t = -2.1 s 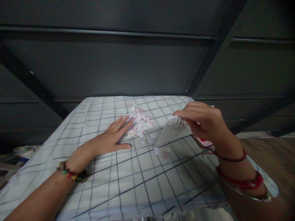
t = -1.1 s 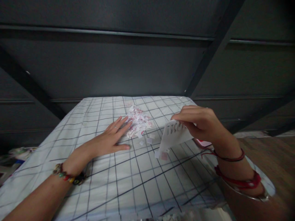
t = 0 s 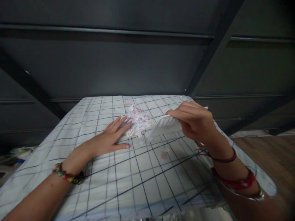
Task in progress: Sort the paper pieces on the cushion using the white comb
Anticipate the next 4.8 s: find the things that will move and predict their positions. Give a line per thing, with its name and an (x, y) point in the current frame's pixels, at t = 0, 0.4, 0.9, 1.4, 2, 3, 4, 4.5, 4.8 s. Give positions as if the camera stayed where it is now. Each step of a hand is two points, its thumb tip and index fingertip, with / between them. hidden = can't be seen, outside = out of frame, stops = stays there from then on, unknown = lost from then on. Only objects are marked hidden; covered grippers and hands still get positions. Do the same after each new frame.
white slotted plastic comb: (168, 126) (168, 127) (162, 126) (158, 131) (164, 126) (161, 130) (158, 149) (167, 154) (162, 146)
right hand: (183, 119)/(166, 120) (181, 118)/(166, 120) (176, 121)/(161, 123) (171, 124)/(158, 129) (178, 121)/(163, 122) (165, 128)/(160, 132) (171, 150)/(159, 148) (190, 153)/(171, 154) (176, 146)/(165, 147)

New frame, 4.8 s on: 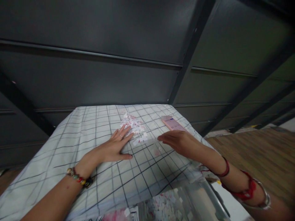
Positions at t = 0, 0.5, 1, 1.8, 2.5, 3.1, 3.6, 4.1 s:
white slotted plastic comb: (156, 142) (158, 123) (160, 125) (158, 124) (160, 123) stops
right hand: (165, 140)/(158, 142) (163, 118)/(158, 121) (166, 121)/(161, 123) (163, 121)/(158, 123) (166, 119)/(162, 121) (165, 119)/(162, 121) (169, 121)/(164, 122) (167, 121)/(163, 124)

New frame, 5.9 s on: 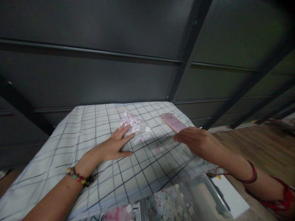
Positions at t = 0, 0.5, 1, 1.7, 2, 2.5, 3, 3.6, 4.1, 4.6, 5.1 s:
white slotted plastic comb: (172, 142) (173, 148) (174, 152) (184, 147) (184, 158) (188, 165) (193, 163) (206, 169) (197, 159) (192, 146) (186, 148)
pink paper piece: (157, 151) (159, 156) (163, 160) (170, 166) (170, 166) (172, 173) (175, 180) (175, 183) stops
left hand: (130, 153)/(135, 134) (131, 153)/(135, 134) (131, 153)/(137, 134) (134, 159)/(141, 137) (135, 161)/(141, 137) stops
right hand: (185, 136)/(174, 141) (183, 140)/(173, 147) (187, 146)/(178, 150) (202, 149)/(187, 149) (202, 157)/(187, 159) (206, 161)/(192, 165) (215, 162)/(199, 163) (238, 162)/(217, 167) (220, 155)/(206, 158) (212, 144)/(198, 147) (206, 144)/(190, 148)

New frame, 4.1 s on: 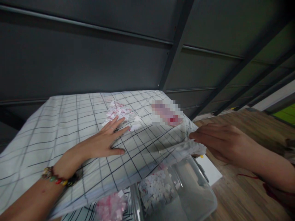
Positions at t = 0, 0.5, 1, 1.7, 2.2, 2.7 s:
white slotted plastic comb: (183, 144) (179, 132) (173, 133) (164, 139) (168, 149) (161, 151)
right hand: (204, 138)/(191, 142) (197, 129)/(185, 132) (192, 128)/(177, 134) (176, 131)/(166, 136) (181, 140)/(174, 149) (170, 144)/(166, 151)

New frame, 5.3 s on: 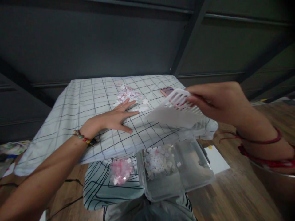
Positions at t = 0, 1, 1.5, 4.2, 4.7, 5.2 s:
white slotted plastic comb: (176, 110) (167, 117) stops
left hand: (130, 132)/(139, 113) (153, 169)/(154, 165) (152, 163)/(154, 156) (125, 170)/(126, 167) (126, 163)/(127, 163) (124, 163)/(126, 164)
right hand: (185, 98)/(178, 99) (168, 156)/(164, 151) (155, 156)/(154, 150) (137, 113)/(132, 112) (140, 114)/(135, 115) (138, 137)/(131, 139)

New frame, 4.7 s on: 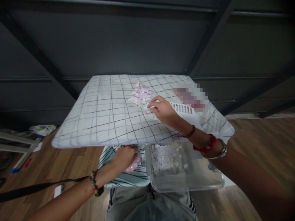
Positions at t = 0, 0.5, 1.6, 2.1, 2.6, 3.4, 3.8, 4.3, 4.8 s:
left hand: (134, 153)/(135, 154) (132, 153)/(134, 154) (130, 150)/(131, 151) (137, 163)/(138, 162) (136, 161)/(138, 163) (136, 160)/(138, 161) (138, 107)/(138, 108) (162, 152)/(159, 153) (161, 152)/(160, 152)
right hand: (153, 108)/(148, 109) (150, 128)/(144, 129) (147, 141)/(145, 145) (147, 142)/(145, 146) (146, 143)/(144, 146) (149, 141)/(146, 144) (163, 112)/(156, 115) (176, 152)/(173, 155) (163, 159)/(161, 153)

